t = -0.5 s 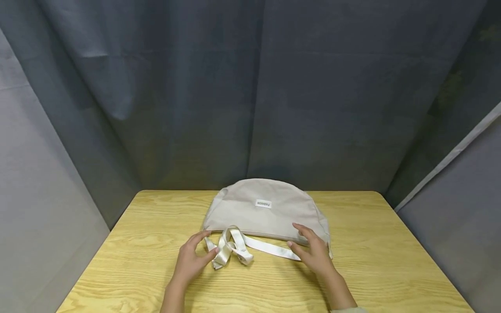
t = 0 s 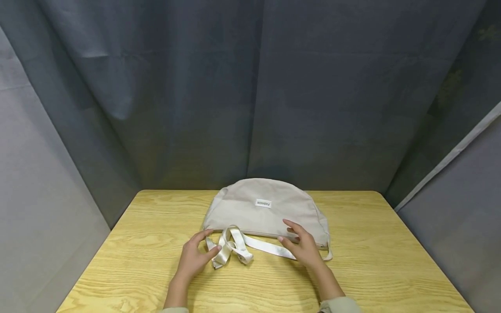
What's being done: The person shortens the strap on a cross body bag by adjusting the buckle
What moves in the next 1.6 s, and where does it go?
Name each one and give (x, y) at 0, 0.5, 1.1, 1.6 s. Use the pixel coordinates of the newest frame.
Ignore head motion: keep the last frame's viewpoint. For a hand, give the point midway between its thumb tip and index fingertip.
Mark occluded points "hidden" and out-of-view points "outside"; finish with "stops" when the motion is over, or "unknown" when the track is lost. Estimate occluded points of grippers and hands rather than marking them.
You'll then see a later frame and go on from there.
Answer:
right hand: (288, 227) (278, 225) (265, 225) (255, 225)

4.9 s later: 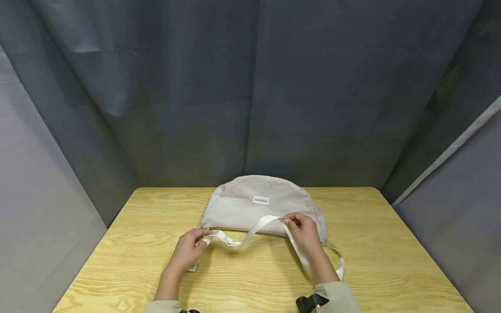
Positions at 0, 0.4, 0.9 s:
right hand: (290, 218) (294, 219) (295, 227)

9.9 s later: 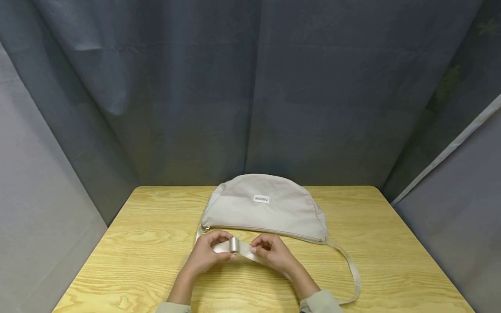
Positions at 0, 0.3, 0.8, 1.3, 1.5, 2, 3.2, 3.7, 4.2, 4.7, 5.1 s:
right hand: (259, 246) (255, 245) (256, 246) (257, 247) (258, 245) (255, 243) (253, 243) (248, 248) (249, 250) stops

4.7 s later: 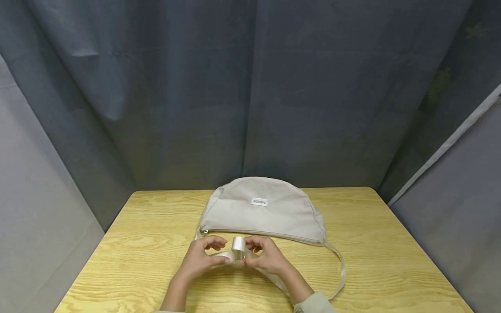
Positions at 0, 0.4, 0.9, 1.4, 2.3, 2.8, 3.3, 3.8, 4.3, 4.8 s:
left hand: (237, 249) (234, 252) (234, 254) (225, 253) (235, 253) (226, 253) (238, 253) (229, 252) (219, 251) (241, 249)

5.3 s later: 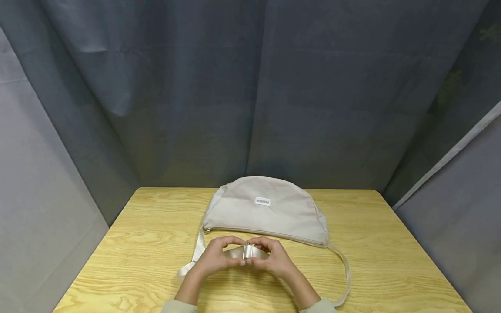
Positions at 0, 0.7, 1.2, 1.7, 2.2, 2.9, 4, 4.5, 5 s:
right hand: (255, 249) (261, 249) (268, 251) (267, 250) (261, 250) (266, 252) stops

